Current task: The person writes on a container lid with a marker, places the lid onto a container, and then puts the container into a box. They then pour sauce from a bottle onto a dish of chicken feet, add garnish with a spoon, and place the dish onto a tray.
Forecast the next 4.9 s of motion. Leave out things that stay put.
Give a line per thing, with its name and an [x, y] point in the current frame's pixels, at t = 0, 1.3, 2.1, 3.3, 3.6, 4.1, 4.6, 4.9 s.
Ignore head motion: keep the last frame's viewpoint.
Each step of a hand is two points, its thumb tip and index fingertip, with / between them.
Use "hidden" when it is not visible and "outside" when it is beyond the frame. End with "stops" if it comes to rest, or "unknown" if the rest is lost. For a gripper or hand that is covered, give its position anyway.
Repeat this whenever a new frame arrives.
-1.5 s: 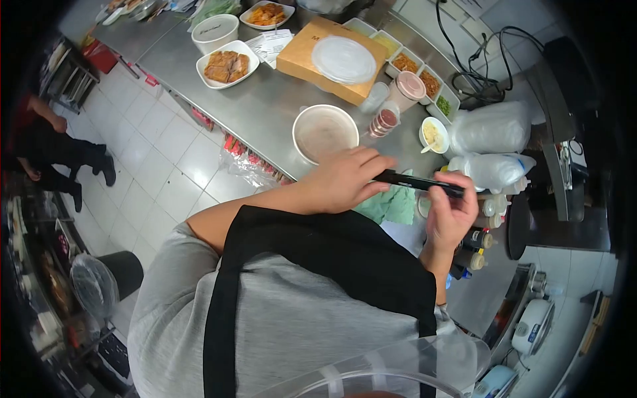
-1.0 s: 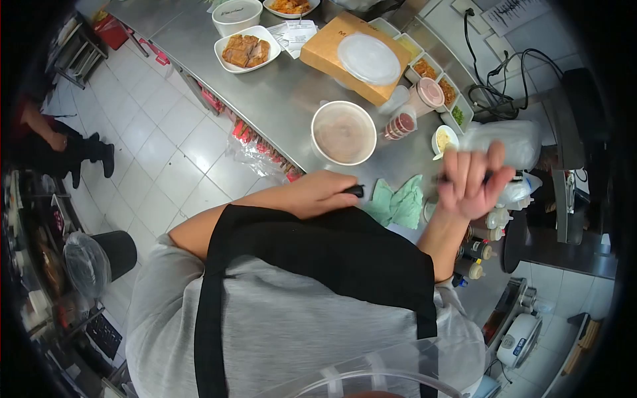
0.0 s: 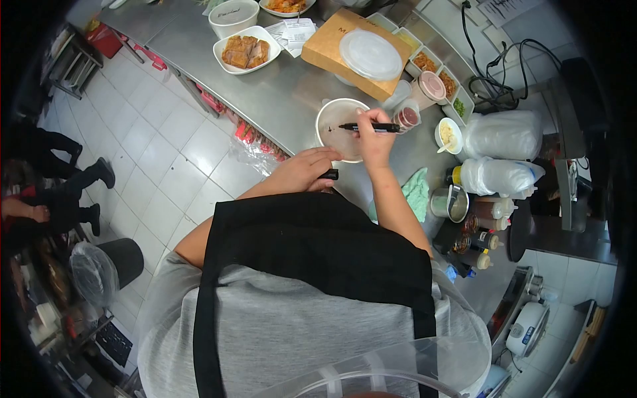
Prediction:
black marker pen: [371, 127] [369, 128] [376, 130] [394, 188] [407, 161] [409, 168] stops
black marker cap: [329, 174] [321, 176] [319, 175] [377, 172] [408, 150] [413, 152] stops
white lidded takeout tub: [344, 129] [344, 129] [344, 129] [344, 129] [342, 132] [225, 51] outside outside
left hand: [331, 186]/[334, 165] [332, 187]/[329, 172] [332, 185]/[331, 170] [381, 148]/[378, 132] [326, 114]/[322, 108] [201, 29]/[203, 26] outside outside
right hand: [355, 111]/[360, 123] [363, 115]/[368, 125] [376, 115]/[379, 128] [412, 199]/[419, 200] [416, 184]/[421, 183] [360, 146]/[365, 145] [370, 189]/[375, 190] [457, 270]/[463, 272]

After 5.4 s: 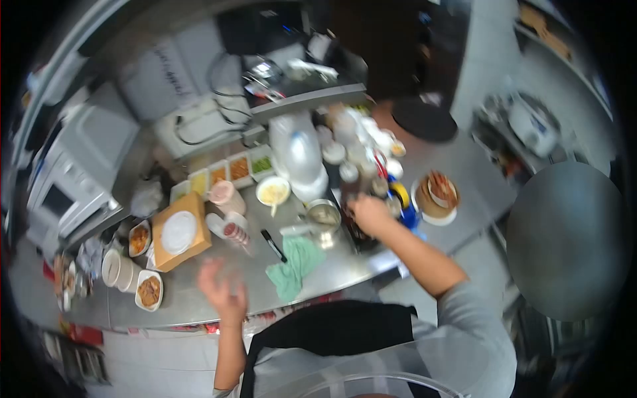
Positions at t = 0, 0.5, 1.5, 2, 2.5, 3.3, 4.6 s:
small long-handled spoon: hidden hidden [363, 223] [372, 203] [385, 186] [460, 171] [372, 225]
left hand: [237, 280]/[235, 271] [251, 287]/[247, 281] [277, 278]/[276, 271] [281, 278]/[281, 272] [281, 278]/[281, 271] [281, 270]/[273, 259] [278, 274]/[270, 260]
right hand: [355, 211]/[356, 211] [359, 195]/[366, 193] [371, 216]/[375, 213] [374, 197]/[379, 198] [391, 185]/[392, 192] [469, 176]/[471, 177] [379, 222]/[382, 227]

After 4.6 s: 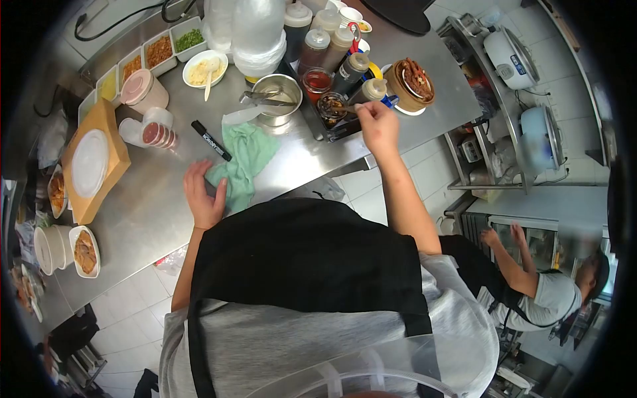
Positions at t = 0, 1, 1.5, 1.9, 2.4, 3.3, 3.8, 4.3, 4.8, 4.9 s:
small long-handled spoon: [348, 108] [357, 115] [351, 113] [346, 113] [359, 115] [399, 92] [437, 87] [440, 88] [371, 89] [357, 97]
right hand: [358, 106]/[360, 112] [377, 113]/[376, 121] [372, 112]/[369, 120] [364, 115]/[364, 121] [379, 122]/[377, 130] [406, 99]/[403, 108] [449, 93]/[448, 96] [451, 93]/[451, 97] [387, 91]/[392, 89] [369, 98]/[375, 97]

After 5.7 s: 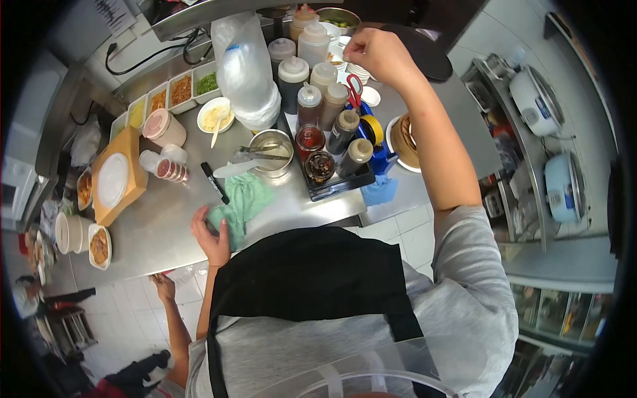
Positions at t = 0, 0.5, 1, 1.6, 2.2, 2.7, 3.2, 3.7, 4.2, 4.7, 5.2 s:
large dark sauce squeeze bottle: [292, 83] [288, 61] [410, 27] [463, 135] [455, 133] [458, 128] [456, 136] [464, 132] [373, 37] [291, 80] [303, 83]
left hand: [224, 221]/[207, 209] [236, 210]/[218, 206] stops
right hand: [349, 59]/[349, 53] [297, 88]/[277, 72] [427, 26]/outside [464, 129]/[488, 115] [456, 146]/[457, 121] [461, 136]/[452, 115] [461, 141]/[450, 122] [458, 142]/[463, 114] [365, 39]/[380, 9] [275, 83]/[280, 44] [373, 95]/[370, 92]

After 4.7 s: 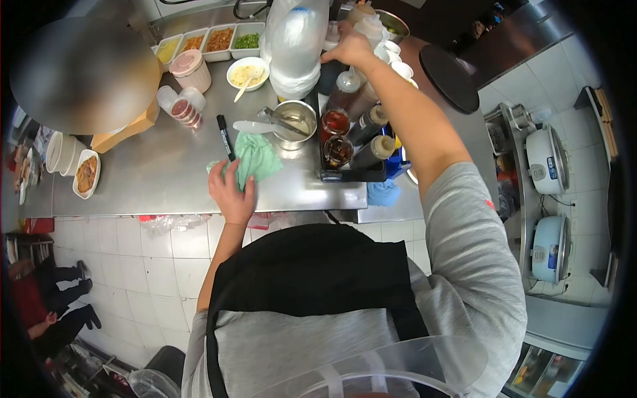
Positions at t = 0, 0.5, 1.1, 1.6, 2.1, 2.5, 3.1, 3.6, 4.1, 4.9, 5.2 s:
blue cloth: [383, 193] [383, 193] [435, 213] [464, 184] stops
bamboo steamer of chicken feet with white plate: [412, 173] [412, 173] [412, 173] [423, 156] [429, 157] [429, 157] [429, 157] [429, 157] [429, 157] [428, 157] [425, 153]
metal tongs: [285, 122] [285, 122] [285, 122] [285, 122] [285, 122] [288, 114] [263, 131] [445, 142] [434, 140] [432, 144] [431, 146]
left hand: [249, 177]/[236, 162] [252, 180]/[243, 166] [409, 215]/[410, 203] [429, 183]/[413, 165] [315, 120]/[311, 108] [268, 113]/[264, 102] [260, 147]/[245, 148] [445, 142]/[435, 136] [435, 138]/[427, 135] [434, 144]/[426, 140] [431, 146]/[424, 142]
right hand: [320, 59]/[336, 26] [418, 97]/[414, 95] [445, 215]/[447, 208] [448, 163]/[444, 153] [464, 171]/[460, 164] [460, 179]/[457, 174] [463, 178]/[461, 172] [469, 172]/[467, 165] [475, 173]/[473, 165] [435, 186]/[451, 160] [434, 182]/[449, 161]

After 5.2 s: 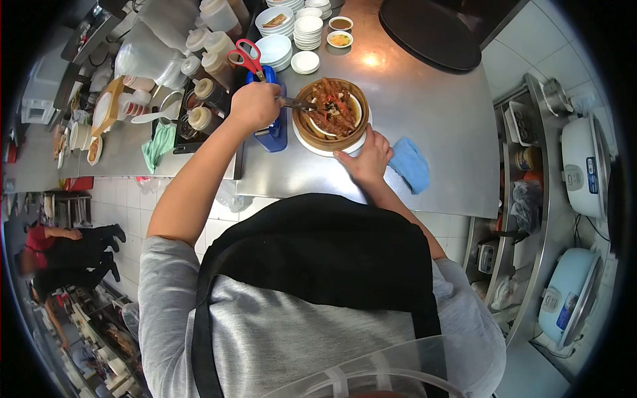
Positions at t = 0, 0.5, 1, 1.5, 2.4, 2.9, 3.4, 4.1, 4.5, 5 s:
metal tongs: [293, 103] [287, 105] [288, 104] [286, 104] [366, 74] [341, 79] [348, 80] [362, 99] [253, 72] [129, 135]
left hand: [282, 102]/[274, 100] [277, 105]/[269, 103] [277, 104]/[269, 102] [270, 106]/[258, 107] [262, 177]/[254, 141] [257, 175]/[239, 134] [252, 179]/[232, 134] [239, 211]/[217, 165] [229, 193]/[221, 155] [122, 157]/[120, 151]
right hand: [338, 154]/[371, 126] [339, 154]/[372, 126] [339, 154]/[371, 126] [352, 159]/[376, 132] [384, 73]/[379, 66] [352, 76]/[354, 76] [363, 72]/[358, 69] [375, 102]/[375, 95] [254, 103]/[255, 86] [205, 170]/[201, 164]

